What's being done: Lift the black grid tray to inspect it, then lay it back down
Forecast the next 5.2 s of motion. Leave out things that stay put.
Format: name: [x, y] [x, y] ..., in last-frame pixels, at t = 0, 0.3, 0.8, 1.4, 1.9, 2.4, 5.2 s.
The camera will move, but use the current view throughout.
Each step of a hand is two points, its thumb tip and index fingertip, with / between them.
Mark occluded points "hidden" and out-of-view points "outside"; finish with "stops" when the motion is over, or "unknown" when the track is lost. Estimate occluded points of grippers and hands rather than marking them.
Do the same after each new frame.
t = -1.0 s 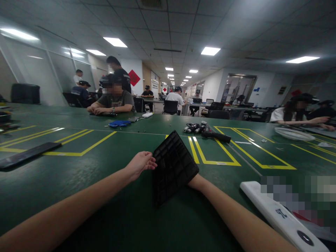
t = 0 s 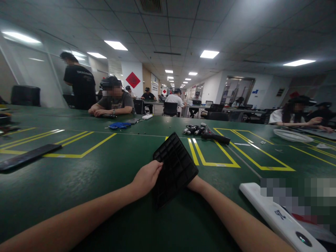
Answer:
black grid tray: [174, 168] [174, 168] [174, 168] [175, 168] [172, 164] [115, 149] [117, 150]
left hand: [162, 167]/[163, 169] [163, 164]/[162, 167] [162, 166]/[164, 164] [163, 161]/[160, 160] [164, 162]/[161, 159] [123, 148]/[113, 152] [115, 152]/[110, 152]
right hand: [174, 169]/[170, 160] [174, 169]/[170, 161] [174, 169]/[169, 161] [172, 169]/[166, 159] [175, 167]/[170, 157] [212, 157]/[215, 156] [210, 156]/[214, 156]

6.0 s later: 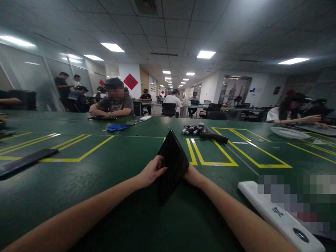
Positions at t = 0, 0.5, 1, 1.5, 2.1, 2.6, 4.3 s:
black grid tray: [172, 166] [175, 165] [175, 166] [175, 167] [174, 166] [174, 166] [100, 152]
left hand: [167, 168]/[165, 162] [155, 163]/[155, 159] [166, 160]/[162, 165] [167, 161]/[163, 164] [166, 161]/[163, 166] [165, 163]/[163, 164] [130, 147]/[134, 144]
right hand: [174, 171]/[170, 162] [173, 171]/[167, 159] [172, 169]/[166, 158] [173, 168]/[169, 159] [173, 169]/[167, 160] [171, 169]/[168, 156] [195, 154]/[199, 145]

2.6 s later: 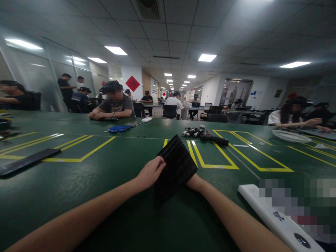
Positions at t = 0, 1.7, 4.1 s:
black grid tray: [175, 168] [103, 153] hidden
small black block: hidden [221, 161] [206, 157]
left hand: [166, 164]/[164, 166] [132, 149]/[136, 146] unknown
right hand: [172, 171]/[169, 158] [196, 156]/[200, 147] [204, 159]/[206, 152]

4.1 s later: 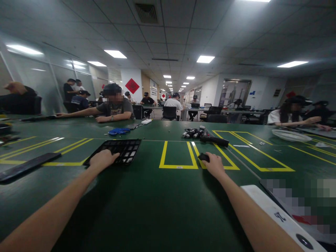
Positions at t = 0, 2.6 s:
right hand: [204, 160]/[205, 153] [176, 176]/[171, 170]

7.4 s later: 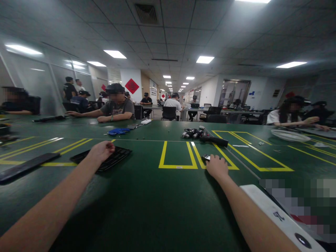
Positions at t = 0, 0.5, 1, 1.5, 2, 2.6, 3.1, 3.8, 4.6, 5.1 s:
black grid tray: [104, 157] [104, 157] [168, 160] [174, 173] stops
right hand: [207, 161]/[211, 159] [206, 159]/[210, 156] [175, 170]/[173, 159] [174, 177]/[170, 164] [172, 179]/[166, 166] stops

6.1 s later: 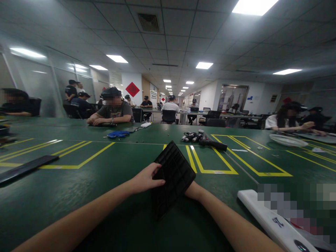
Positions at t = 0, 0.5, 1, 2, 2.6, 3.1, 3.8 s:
black grid tray: [172, 178] [141, 149] [107, 159] [109, 159] [109, 159] [109, 159] [138, 147]
small black block: hidden [193, 160] [211, 163] [215, 165] [213, 164] [211, 163] [196, 159]
left hand: [164, 181]/[162, 167] [138, 153]/[130, 154] [112, 155]/[110, 157] [173, 197]/[174, 180] [144, 165]/[145, 169] [102, 142]/[107, 147] [139, 151]/[135, 154]
right hand: [169, 184]/[164, 168] [193, 164]/[193, 156] [208, 163]/[214, 158] [170, 178]/[173, 169] [205, 165]/[209, 160] [205, 165]/[208, 161] [194, 163]/[194, 155]

